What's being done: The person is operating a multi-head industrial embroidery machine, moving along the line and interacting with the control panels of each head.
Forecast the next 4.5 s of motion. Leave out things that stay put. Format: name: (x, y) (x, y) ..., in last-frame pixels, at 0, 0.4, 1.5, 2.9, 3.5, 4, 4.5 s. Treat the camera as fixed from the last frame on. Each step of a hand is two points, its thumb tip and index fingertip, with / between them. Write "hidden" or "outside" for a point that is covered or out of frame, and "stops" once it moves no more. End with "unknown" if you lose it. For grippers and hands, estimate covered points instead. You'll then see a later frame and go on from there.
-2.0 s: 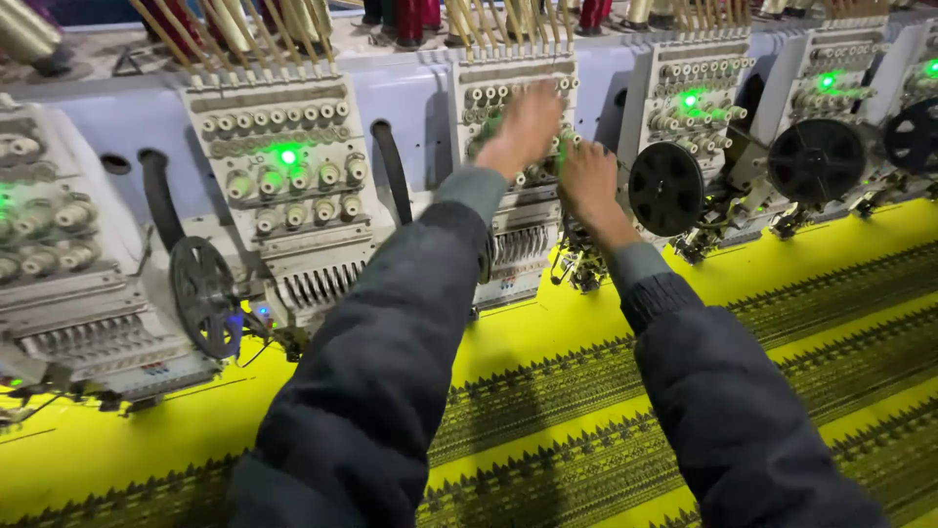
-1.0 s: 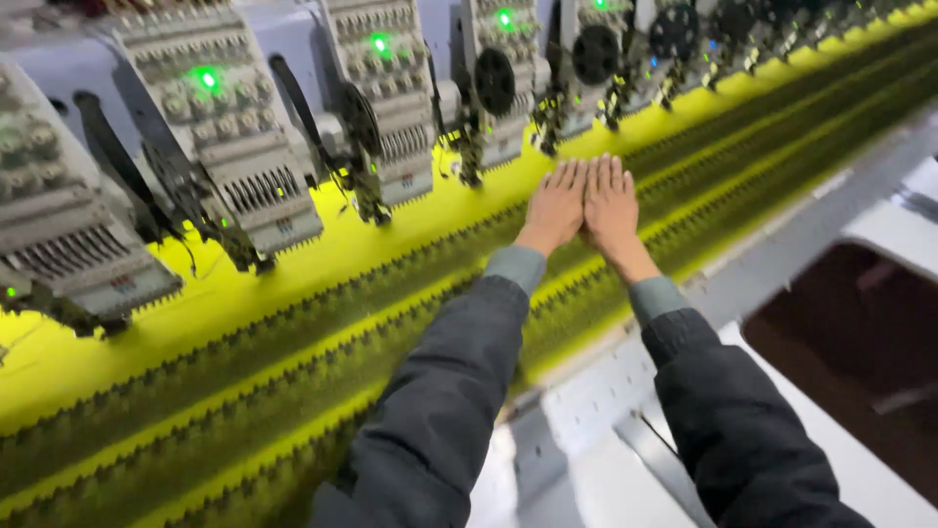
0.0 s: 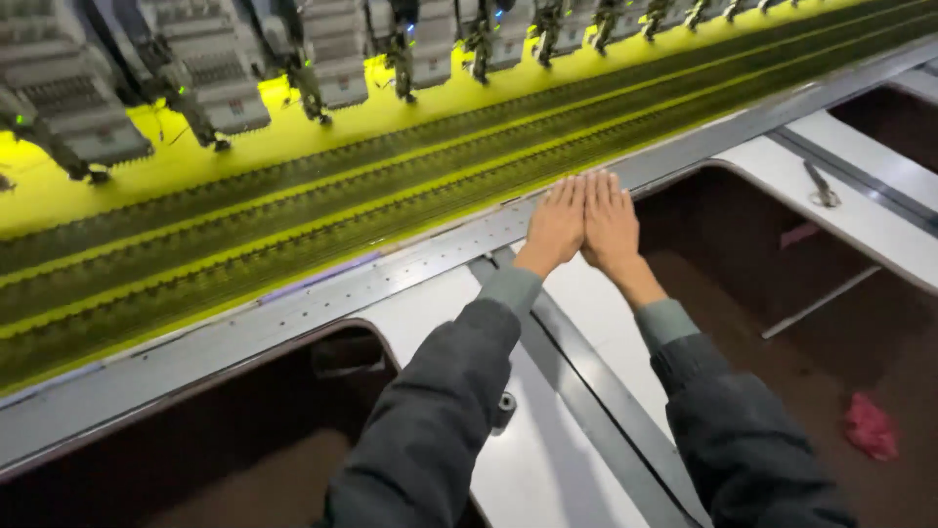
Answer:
left hand: (582, 214)/(584, 180) (590, 233)/(588, 197) (597, 191)/(586, 155) (544, 101)/(539, 68) (488, 35)/(486, 6) (378, 30)/(369, 4) (346, 32)/(336, 6)
right hand: (584, 217)/(588, 178) (589, 243)/(592, 195) (593, 201)/(588, 155) (545, 117)/(539, 72) (486, 60)/(480, 17) (380, 17)/outside (346, 32)/(333, 9)

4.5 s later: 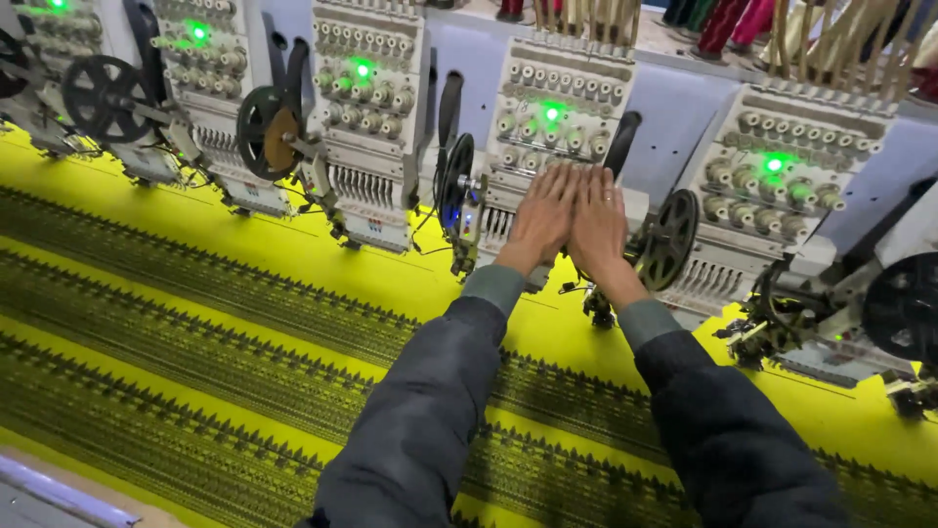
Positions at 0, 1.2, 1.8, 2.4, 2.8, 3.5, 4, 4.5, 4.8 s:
small white tension knob: (617, 95) (592, 85) (579, 81) (579, 77) (577, 76) (572, 75) stops
left hand: (575, 208)/(585, 172) (558, 139)/(576, 129) (559, 136)/(574, 129) (566, 136)/(573, 140) (565, 136)/(570, 141) (564, 133)/(571, 132) (561, 130)/(567, 135) (562, 137)/(563, 145) (559, 135)/(560, 146)
right hand: (575, 208)/(578, 173) (606, 116)/(596, 85) (586, 77)/(584, 70) (572, 78)/(577, 74) (573, 80)/(580, 76) (572, 71)/(579, 71) (567, 71)/(574, 71) (570, 78)/(574, 74) (570, 79)/(573, 70)

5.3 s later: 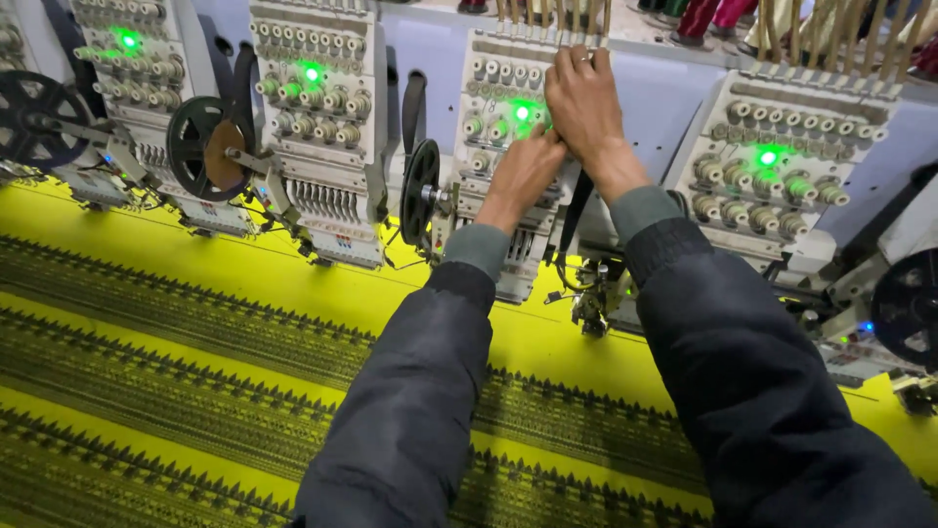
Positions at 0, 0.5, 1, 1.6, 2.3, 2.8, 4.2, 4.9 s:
small white tension knob: (564, 79) (568, 78) (565, 77) (573, 76) (352, 30) stops
small white tension knob: (866, 132) (866, 132) (866, 132) (866, 132) (866, 132) (577, 73) (561, 67) (557, 70)
left hand: (549, 149)/(557, 149) (557, 156)/(559, 152) (543, 141)/(548, 138) (543, 154)/(562, 139) (550, 151)/(554, 148) (562, 137)/(572, 136) stops
right hand: (556, 81)/(561, 71) (559, 79)/(560, 70) (556, 76)/(558, 65) (553, 95)/(554, 74) (594, 125)/(593, 121) (589, 101)/(585, 94) (573, 72)/(573, 63) (562, 72)/(561, 53)

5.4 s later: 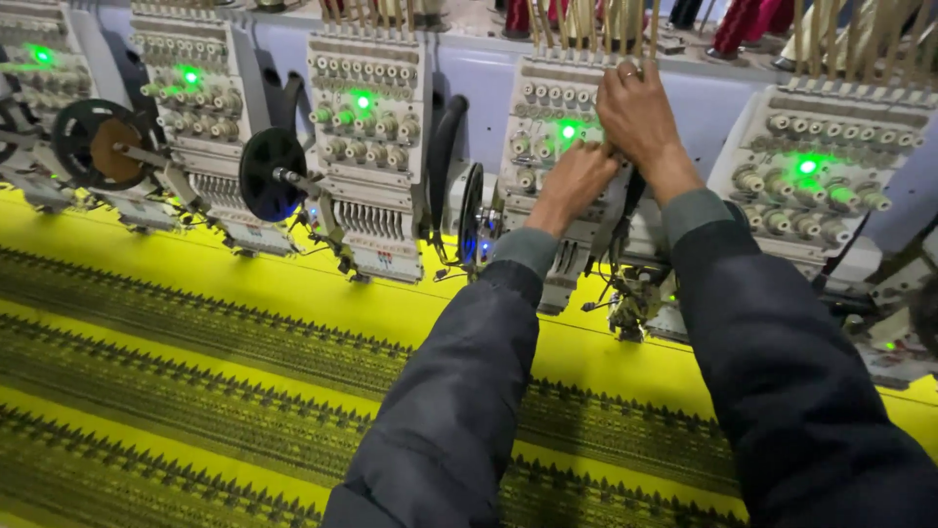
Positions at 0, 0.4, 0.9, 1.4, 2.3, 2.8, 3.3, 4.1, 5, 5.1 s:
left hand: (605, 166)/(610, 168) (609, 164)/(612, 171) (601, 162)/(605, 169) (592, 160)/(594, 170) (581, 155)/(589, 163) (586, 154)/(586, 160) (567, 157)/(572, 162) (792, 124)/(805, 122) (790, 132)/(808, 115) (788, 132)/(788, 120)
right hand: (604, 91)/(609, 82) (612, 101)/(607, 86) (600, 100)/(598, 87) (598, 98)/(599, 97) (591, 104)/(588, 91) (590, 113)/(586, 90) (715, 145)/(714, 137) (733, 218)/(734, 201) (732, 218)/(728, 211) (739, 222)/(733, 197)

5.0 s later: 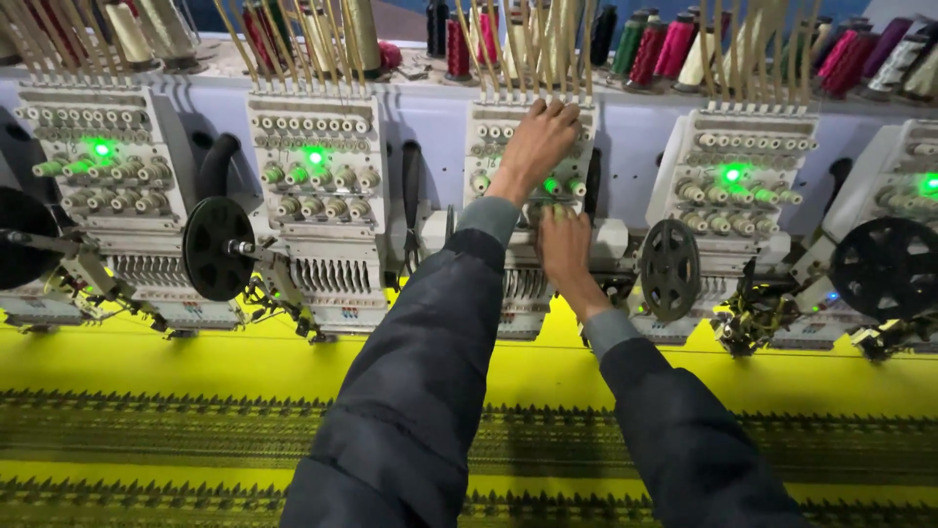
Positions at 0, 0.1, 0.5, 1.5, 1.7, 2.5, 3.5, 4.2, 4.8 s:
small white tension knob: (557, 131) (557, 129) (555, 129) (545, 131) stops
left hand: (566, 142)/(576, 126) (568, 142)/(566, 132) (570, 129)/(569, 126) (557, 134)/(560, 124) (554, 129)/(560, 125) (552, 137)/(555, 116) (552, 135)/(560, 129) stops
right hand: (548, 223)/(545, 217) (557, 226)/(548, 204) (562, 201)/(562, 201) (559, 192)/(559, 183) (561, 192)/(566, 182) (561, 208)/(562, 210) (557, 202)/(557, 210) (551, 205)/(566, 186) (559, 194)/(558, 198)

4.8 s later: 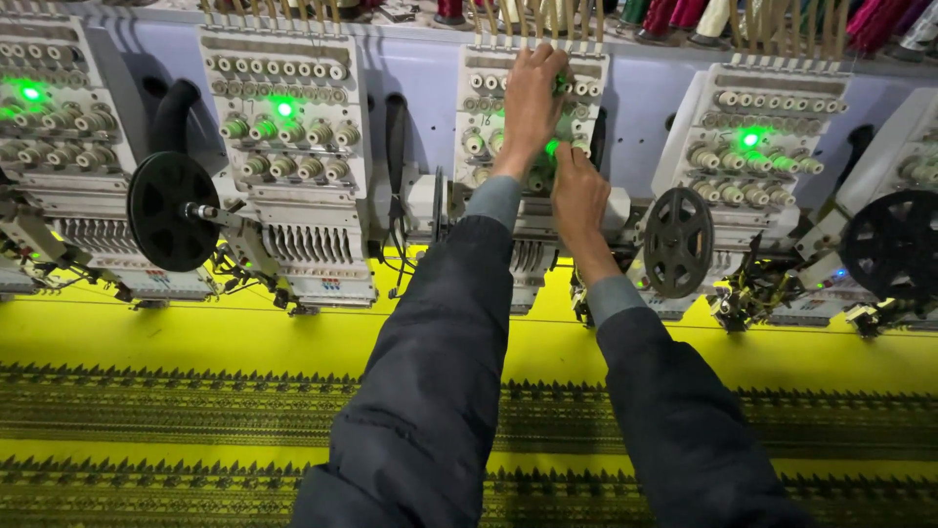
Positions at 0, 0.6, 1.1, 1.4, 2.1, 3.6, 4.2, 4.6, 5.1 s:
right hand: (564, 157)/(563, 161) (560, 157)/(564, 146) (562, 158)/(566, 145) (566, 156)/(565, 139) (566, 159)/(567, 138) stops

